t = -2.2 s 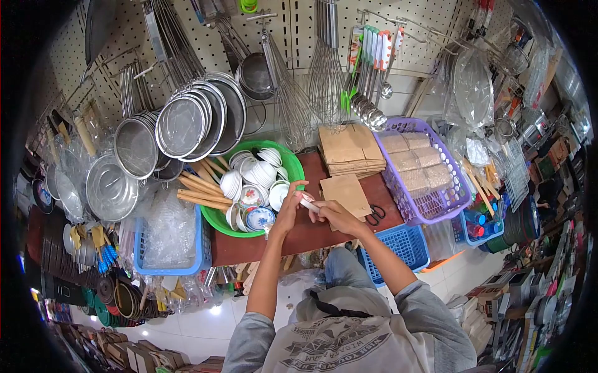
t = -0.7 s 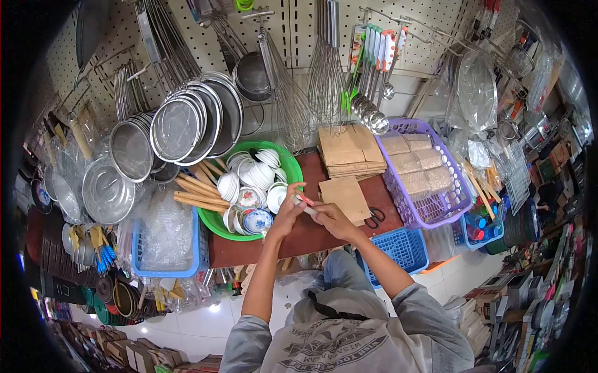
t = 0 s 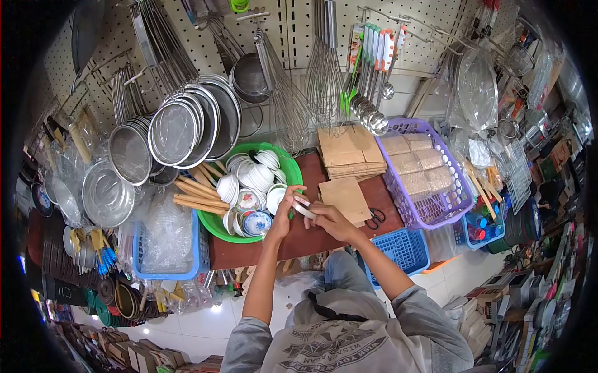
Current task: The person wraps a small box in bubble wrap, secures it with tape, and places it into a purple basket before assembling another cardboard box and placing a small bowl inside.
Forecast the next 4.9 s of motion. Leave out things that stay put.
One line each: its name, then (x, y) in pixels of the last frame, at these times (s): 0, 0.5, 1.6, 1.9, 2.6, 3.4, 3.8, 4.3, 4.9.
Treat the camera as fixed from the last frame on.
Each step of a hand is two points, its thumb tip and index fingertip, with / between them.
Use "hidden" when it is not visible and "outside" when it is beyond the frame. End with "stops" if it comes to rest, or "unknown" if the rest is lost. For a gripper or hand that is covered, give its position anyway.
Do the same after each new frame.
roll of clear tape: (305, 209) (305, 210) (305, 211) (305, 212) (306, 212) (310, 213) (312, 217) (322, 223) (355, 239)
left hand: (294, 198)/(303, 189) (294, 199)/(304, 190) (302, 205)/(298, 197) (305, 206)/(300, 199) (298, 199)/(300, 200) (302, 197)/(303, 204) (306, 200)/(305, 206) (312, 202)/(309, 206) (356, 241)/(358, 248)
right hand: (312, 218)/(315, 224) (311, 217)/(314, 224) (313, 219)/(315, 226) (315, 222)/(316, 229) (312, 224)/(308, 222) (323, 223)/(323, 218) (325, 224)/(328, 220) (337, 224)/(339, 219) (360, 227)/(359, 223)

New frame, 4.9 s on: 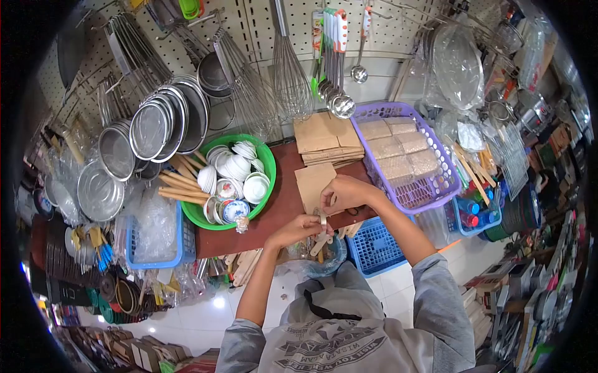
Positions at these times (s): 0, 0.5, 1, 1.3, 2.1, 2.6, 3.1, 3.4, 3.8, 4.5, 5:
roll of clear tape: (323, 224) (337, 233) (338, 235) (337, 231) (336, 228) (334, 226) (335, 226) (336, 225) (335, 227) (336, 232) (335, 235)
left hand: (324, 225)/(328, 233) (335, 226)/(341, 232) (334, 221)/(340, 225) (332, 218)/(339, 222) (331, 216)/(325, 213) (330, 215)/(330, 213) (330, 215)/(330, 212) (331, 215)/(331, 212) (332, 216)/(331, 213) stops
right hand: (327, 211)/(327, 207) (340, 215)/(337, 212) (334, 210)/(332, 206) (332, 208)/(331, 204) (332, 207)/(331, 202) (332, 206)/(330, 201) (332, 206)/(330, 202) (331, 204)/(328, 199) (333, 207)/(326, 204) (343, 214)/(331, 210) (343, 210)/(331, 209)

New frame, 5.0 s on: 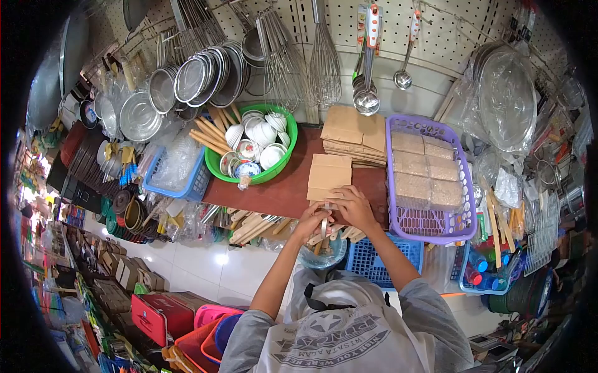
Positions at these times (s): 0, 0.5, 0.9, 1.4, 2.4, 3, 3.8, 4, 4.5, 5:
black-handled scissors: hidden (357, 199) (358, 201) (360, 207) (340, 198) (363, 204) (355, 209) stops
right hand: (341, 206)/(329, 200) (359, 206)/(362, 191) (355, 213)/(366, 204) (354, 212)/(365, 220) (341, 209)/(346, 195) (364, 216)/(372, 215) (354, 221)/(361, 219) stops

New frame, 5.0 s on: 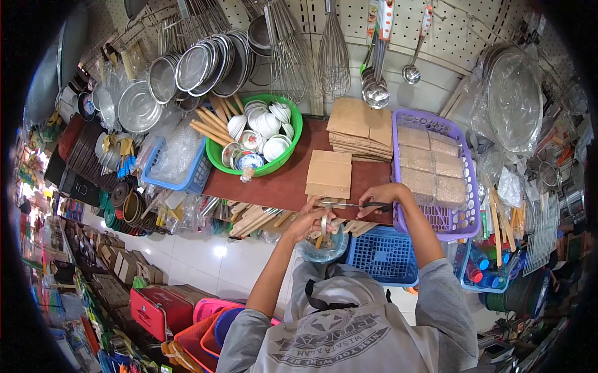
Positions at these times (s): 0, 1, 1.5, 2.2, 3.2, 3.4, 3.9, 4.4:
roll of clear tape: (323, 224) (296, 182) (294, 180) hidden hidden (291, 184) stops
black-handled scissors: (360, 206) (363, 188) (357, 188) (358, 205) stops
left hand: (326, 210)/(326, 199) (301, 192)/(296, 184) (310, 198)/(306, 171) (309, 186)/(300, 166) (318, 193)/(295, 173) (314, 190)/(296, 171) (322, 189)/(302, 168) (321, 183)/(305, 163)
right hand: (360, 217)/(365, 216) (358, 195)/(367, 199) (355, 201)/(363, 184) (339, 182)/(353, 157) (349, 176)/(344, 165) (369, 158)/(345, 161) (353, 177)/(348, 163) (348, 180)/(347, 160)

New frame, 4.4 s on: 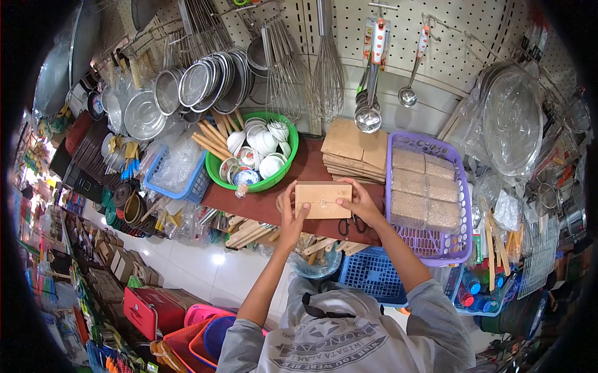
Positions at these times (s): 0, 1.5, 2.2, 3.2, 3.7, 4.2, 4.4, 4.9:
small brown cardboard box: (323, 200) (323, 198) (321, 201) (329, 193) (328, 190) (325, 185) stops
left hand: (309, 204)/(295, 184) (322, 203)/(296, 180) (307, 212)/(301, 185) (305, 202)/(321, 195) (303, 205)/(316, 194) (308, 196)/(307, 180) (309, 195)/(308, 183) (309, 193)/(307, 170)
right hand: (336, 202)/(337, 182) (334, 201)/(339, 181) (332, 208)/(336, 185) (326, 210)/(341, 183) (328, 208)/(341, 181) stops

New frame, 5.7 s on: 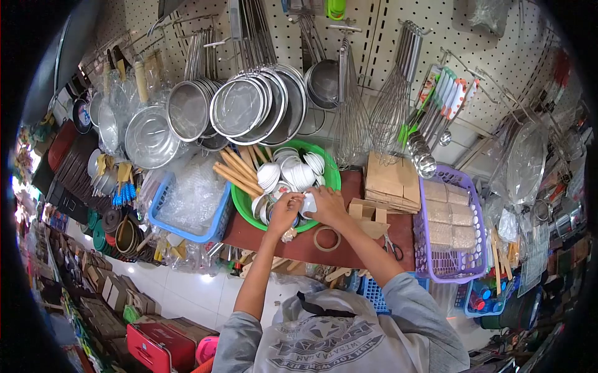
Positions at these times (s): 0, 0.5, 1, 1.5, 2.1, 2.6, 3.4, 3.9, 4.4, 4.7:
small bowl with red flower pattern: (282, 191) (283, 191) (309, 193) (289, 198) (287, 195) (280, 194) (292, 199) hidden hidden hidden
small white bowl with green pattern: (309, 203) (308, 205) (304, 208) (307, 202) (306, 205) (307, 199) (300, 202) (291, 201) (290, 203) (293, 206)
small white bowl: hidden hidden hidden hidden hidden (306, 212) (310, 206) (312, 203) (309, 204) (313, 193)
left hand: (299, 202)/(302, 198) (297, 198)/(300, 195) (279, 186)/(293, 192) (280, 191)/(282, 183) (271, 189)/(279, 182) (264, 189)/(274, 183) (292, 193)/(296, 190) (285, 192)/(287, 186) (276, 191)/(285, 191) (274, 190)/(290, 192)
right hand: (307, 215)/(309, 190) (309, 214)/(313, 190) (301, 200)/(316, 184) (304, 209)/(310, 185) (308, 216)/(309, 191) (301, 203)/(314, 195) (305, 217)/(302, 210) (307, 210)/(312, 189) (304, 215)/(310, 193) (308, 194)/(316, 189)

